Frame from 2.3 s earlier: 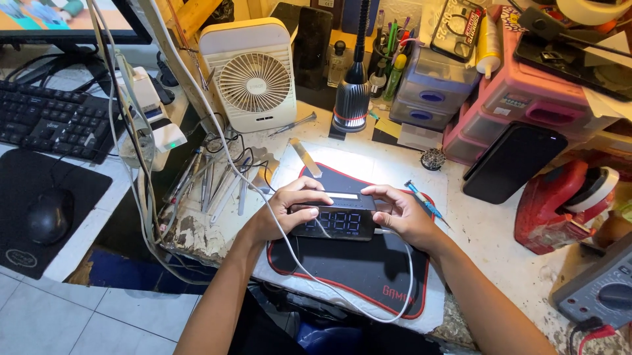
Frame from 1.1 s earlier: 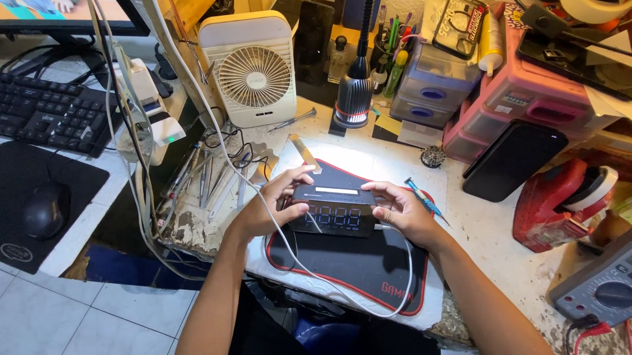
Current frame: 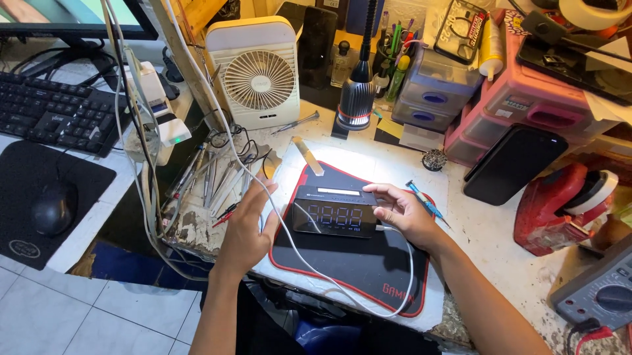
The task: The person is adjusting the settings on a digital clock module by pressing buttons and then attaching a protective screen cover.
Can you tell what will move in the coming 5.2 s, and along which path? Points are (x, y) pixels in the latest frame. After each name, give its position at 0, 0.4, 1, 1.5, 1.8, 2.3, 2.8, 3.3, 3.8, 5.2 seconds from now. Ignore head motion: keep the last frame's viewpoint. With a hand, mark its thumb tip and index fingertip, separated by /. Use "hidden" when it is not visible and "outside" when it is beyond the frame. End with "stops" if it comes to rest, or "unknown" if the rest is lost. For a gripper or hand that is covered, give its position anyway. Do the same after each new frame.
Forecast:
left hand: (280, 207)/(285, 185) (314, 168)/(333, 176) (313, 178)/(331, 179) (314, 180)/(331, 182) stops
right hand: (372, 210)/(366, 186) (371, 206)/(362, 184) (371, 205)/(358, 185) (370, 206)/(358, 185) (372, 206)/(360, 185) (370, 208)/(358, 184) (371, 208)/(358, 185) (371, 207)/(360, 184) (371, 207)/(359, 185) (574, 140)/(569, 149)

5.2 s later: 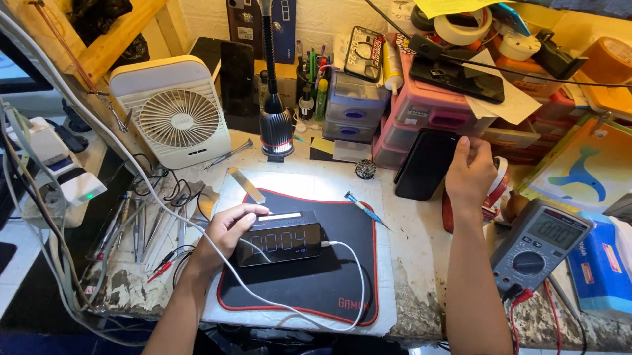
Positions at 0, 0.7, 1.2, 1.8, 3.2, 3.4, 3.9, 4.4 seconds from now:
right hand: (465, 137)/(464, 144) (442, 159)/(459, 154) (431, 173)/(452, 167) (429, 177)/(450, 171) (427, 175)/(450, 168) (426, 172)/(450, 165) (419, 168)/(436, 151) (316, 238)/(305, 212)

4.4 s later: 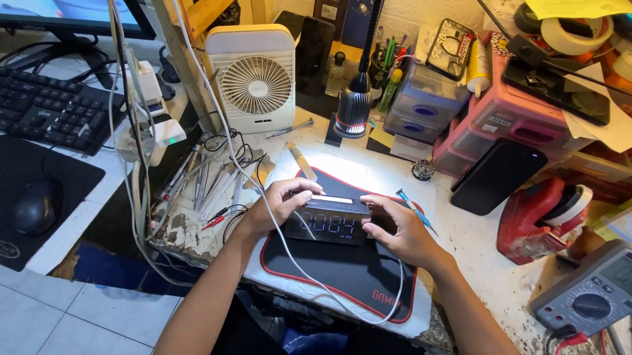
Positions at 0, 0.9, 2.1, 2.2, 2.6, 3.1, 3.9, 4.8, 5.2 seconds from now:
left hand: (309, 191)/(321, 187) (304, 183)/(322, 191) (310, 186)/(322, 197) (309, 187)/(323, 196) (310, 187)/(323, 196) (310, 186)/(323, 195) (310, 183)/(321, 196) (315, 202)/(323, 192) (317, 210)/(325, 193)
right hand: (367, 226)/(361, 199) (347, 197)/(307, 210) (356, 191)/(311, 205) (355, 191)/(310, 205) (357, 192)/(308, 205) (356, 190)/(308, 203) (359, 187)/(310, 202) (344, 232)/(337, 188) (354, 227)/(349, 190)

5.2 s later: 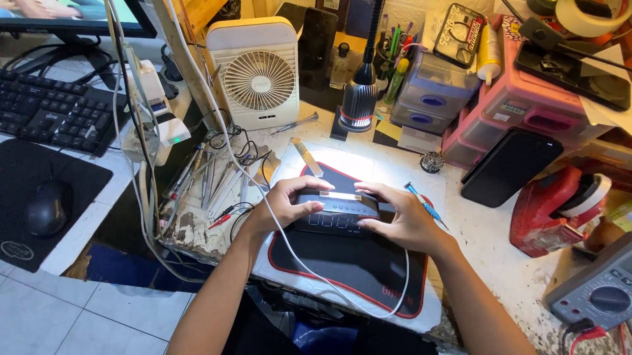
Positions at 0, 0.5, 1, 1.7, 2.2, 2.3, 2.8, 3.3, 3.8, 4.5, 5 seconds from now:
black digital clock with mirror display: (336, 213) (345, 198) (346, 196) (349, 203) (346, 201) stops
left hand: (323, 207)/(330, 190) (318, 197)/(312, 155) (322, 203)/(319, 165) (324, 208)/(326, 171) (321, 204)/(324, 172) (320, 204)/(324, 171) (316, 190)/(321, 166) (315, 178)/(318, 166) (315, 179)/(320, 167) (316, 185)/(318, 174) (315, 186)/(318, 175)
right hand: (361, 224)/(355, 186) (370, 204)/(369, 174) (371, 207)/(371, 175) (541, 48)/(545, 39) (536, 29)/(561, 21) (537, 26)/(569, 15) (512, 64)/(509, 67) (378, 191)/(369, 175) (377, 192)/(368, 174) (377, 200)/(369, 177) (378, 200)/(369, 179)

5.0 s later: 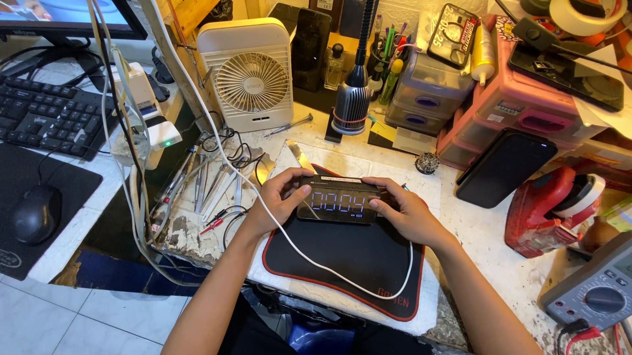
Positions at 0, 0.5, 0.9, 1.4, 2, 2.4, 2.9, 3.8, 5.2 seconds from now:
left hand: (309, 187)/(312, 176) (313, 211)/(322, 181) (313, 223)/(328, 193) (314, 218)/(330, 192) (311, 218)/(328, 194) (312, 220)/(327, 195) (313, 218)/(327, 196) (312, 206)/(323, 188) (314, 206)/(322, 178)
right hand: (372, 201)/(363, 180) (368, 226)/(365, 186) (367, 230)/(361, 194) (366, 229)/(360, 195) (364, 229)/(360, 194) (365, 228)/(360, 193) (366, 227)/(361, 194) (365, 222)/(355, 215) (368, 216)/(366, 201)

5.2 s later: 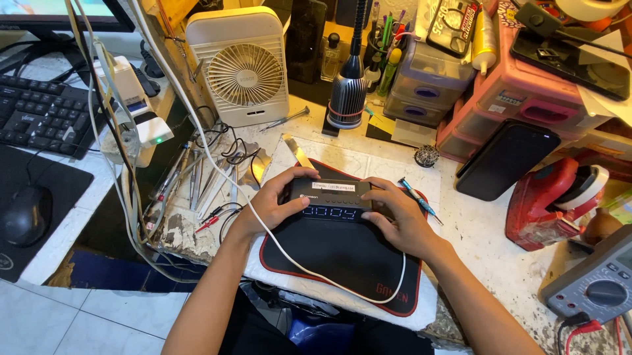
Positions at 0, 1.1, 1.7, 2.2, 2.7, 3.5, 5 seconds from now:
left hand: (310, 203)/(318, 175) (299, 182)/(310, 176) stops
right hand: (366, 213)/(363, 198) (374, 192)/(364, 182) (372, 195)/(362, 183) stops

